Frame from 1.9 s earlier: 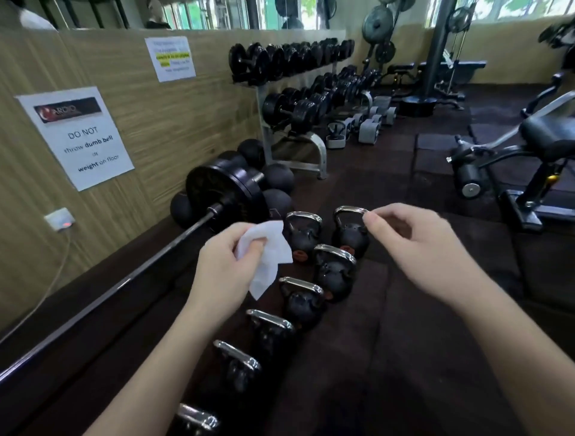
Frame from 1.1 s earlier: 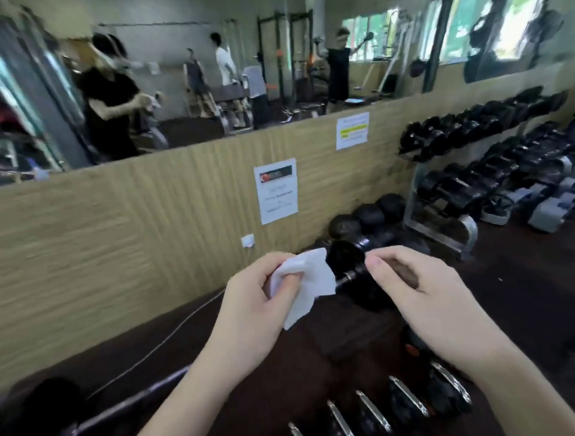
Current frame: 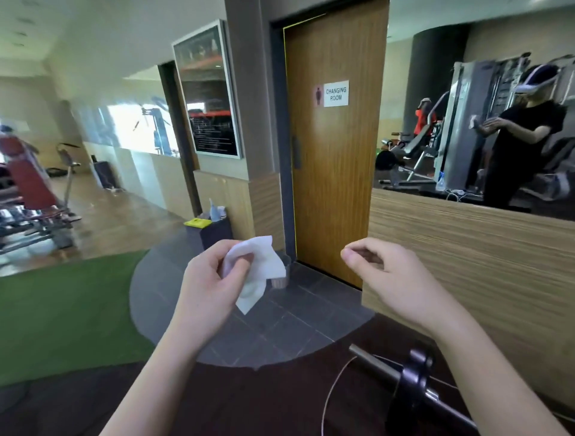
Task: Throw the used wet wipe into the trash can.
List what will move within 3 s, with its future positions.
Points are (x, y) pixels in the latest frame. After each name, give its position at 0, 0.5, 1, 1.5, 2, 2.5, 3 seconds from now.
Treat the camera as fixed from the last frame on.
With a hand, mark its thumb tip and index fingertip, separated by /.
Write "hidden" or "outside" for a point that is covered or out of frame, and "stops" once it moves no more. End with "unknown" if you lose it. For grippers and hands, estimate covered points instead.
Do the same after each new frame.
white wet wipe: (256, 269) (232, 199) (240, 181) (263, 159) (285, 152) (285, 170) (281, 214)
left hand: (239, 259)/(256, 254) (223, 196)/(233, 194) (235, 175)/(240, 175) (259, 155)/(263, 156) (282, 148)/(285, 148) (284, 168)/(286, 167) (280, 213)/(282, 212)
right hand: (340, 246)/(335, 246) (280, 189)/(279, 193) (271, 173)/(272, 177) (284, 157)/(285, 161) (298, 152)/(300, 155) (298, 170)/(300, 174) (298, 211)/(298, 213)

